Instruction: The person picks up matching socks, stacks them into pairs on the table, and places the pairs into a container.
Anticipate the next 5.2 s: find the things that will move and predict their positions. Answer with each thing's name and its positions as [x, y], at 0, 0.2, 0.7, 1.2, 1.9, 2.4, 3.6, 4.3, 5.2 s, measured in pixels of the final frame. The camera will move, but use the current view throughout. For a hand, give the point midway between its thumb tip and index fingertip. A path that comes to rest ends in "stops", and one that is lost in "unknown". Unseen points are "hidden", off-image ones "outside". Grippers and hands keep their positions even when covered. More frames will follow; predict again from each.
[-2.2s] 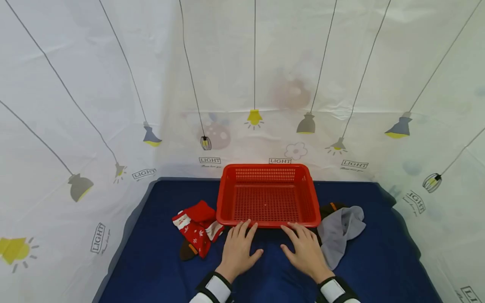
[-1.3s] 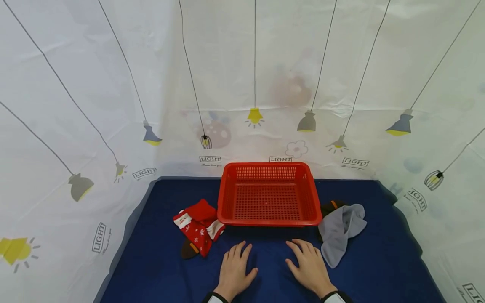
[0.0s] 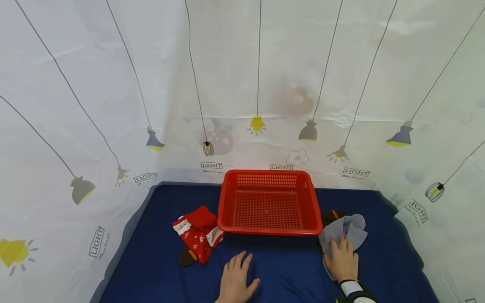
gray sock: [349, 236] [352, 238] [351, 239] [352, 240] [345, 256] [329, 262] [291, 261] [282, 266] [288, 265]
left hand: [256, 261] [256, 261] [255, 262] [256, 263] [256, 266] [256, 268] [251, 270] [259, 266] [276, 267]
right hand: [325, 243] [326, 246] [330, 247] [333, 245] [326, 246] [308, 245] [269, 242] [281, 240] [296, 251]

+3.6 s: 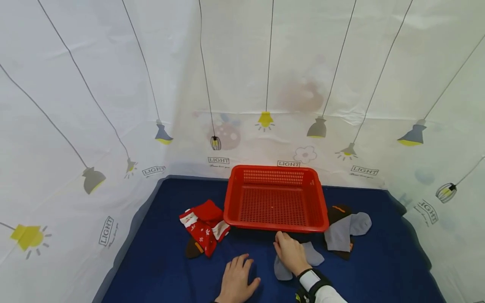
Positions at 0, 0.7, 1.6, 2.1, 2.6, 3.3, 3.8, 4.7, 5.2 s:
gray sock: [299, 257] [288, 261] [292, 261] [292, 264] [291, 265] [283, 255] [277, 257] [278, 260] [277, 262]
left hand: [256, 264] [264, 261] [280, 263] [283, 264] [276, 264] [260, 255] [254, 256] stops
right hand: [275, 238] [287, 237] [301, 248] [300, 251] [302, 255] [304, 250] [301, 253] [303, 257] [300, 259]

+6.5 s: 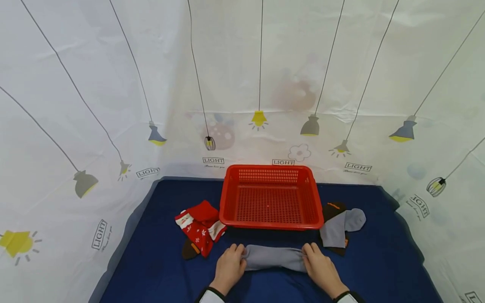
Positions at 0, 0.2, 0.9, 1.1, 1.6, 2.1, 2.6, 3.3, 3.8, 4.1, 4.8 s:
left hand: [245, 252] [244, 254] [245, 256] [244, 252] [245, 248] [245, 246] [246, 247] [254, 260] stops
right hand: [301, 252] [301, 254] [301, 254] [299, 249] [297, 243] [297, 242] [297, 244] [293, 258] [292, 257] [292, 258] [288, 261]

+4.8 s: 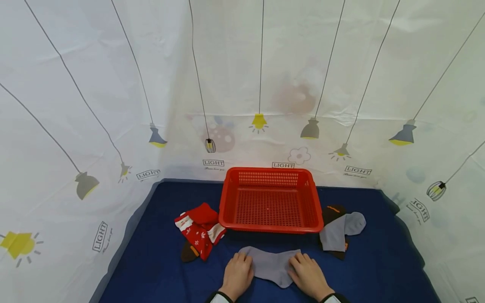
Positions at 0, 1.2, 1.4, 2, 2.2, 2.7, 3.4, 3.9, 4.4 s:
left hand: [250, 261] [252, 267] [254, 269] [257, 273] [258, 273] stops
right hand: [287, 264] [305, 255] [309, 250] [324, 236] [326, 234] [324, 231] [321, 231] [323, 233] [326, 234]

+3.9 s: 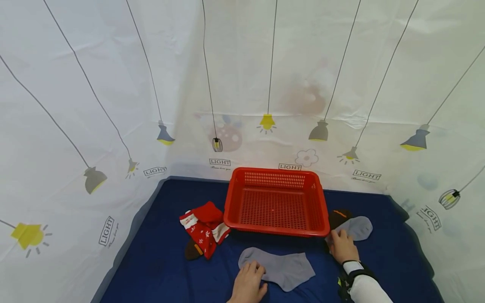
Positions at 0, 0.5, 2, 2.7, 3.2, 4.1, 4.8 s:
gray sock: [349, 228] [348, 228] [340, 245] [323, 244] [301, 248] [265, 255] [254, 254]
left hand: [265, 275] [265, 275] [266, 276] [265, 275] [264, 273] [258, 268] [251, 253]
right hand: [328, 237] [331, 237] [324, 255] [304, 251] [284, 255] [261, 251] [256, 247]

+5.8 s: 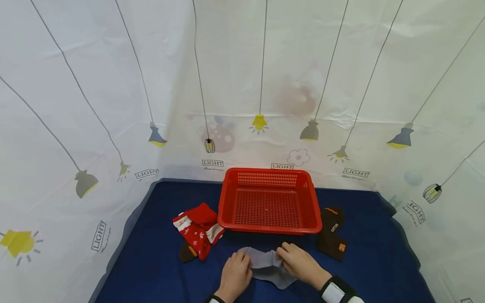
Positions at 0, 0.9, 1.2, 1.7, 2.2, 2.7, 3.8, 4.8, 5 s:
gray sock: [264, 258] [267, 266] [268, 266] [267, 270] [267, 271] [267, 271] [268, 260] [271, 262] [270, 264]
right hand: [280, 254] [283, 269] [284, 265] [282, 271] [281, 271] [282, 272] [288, 258] [293, 262] [293, 262]

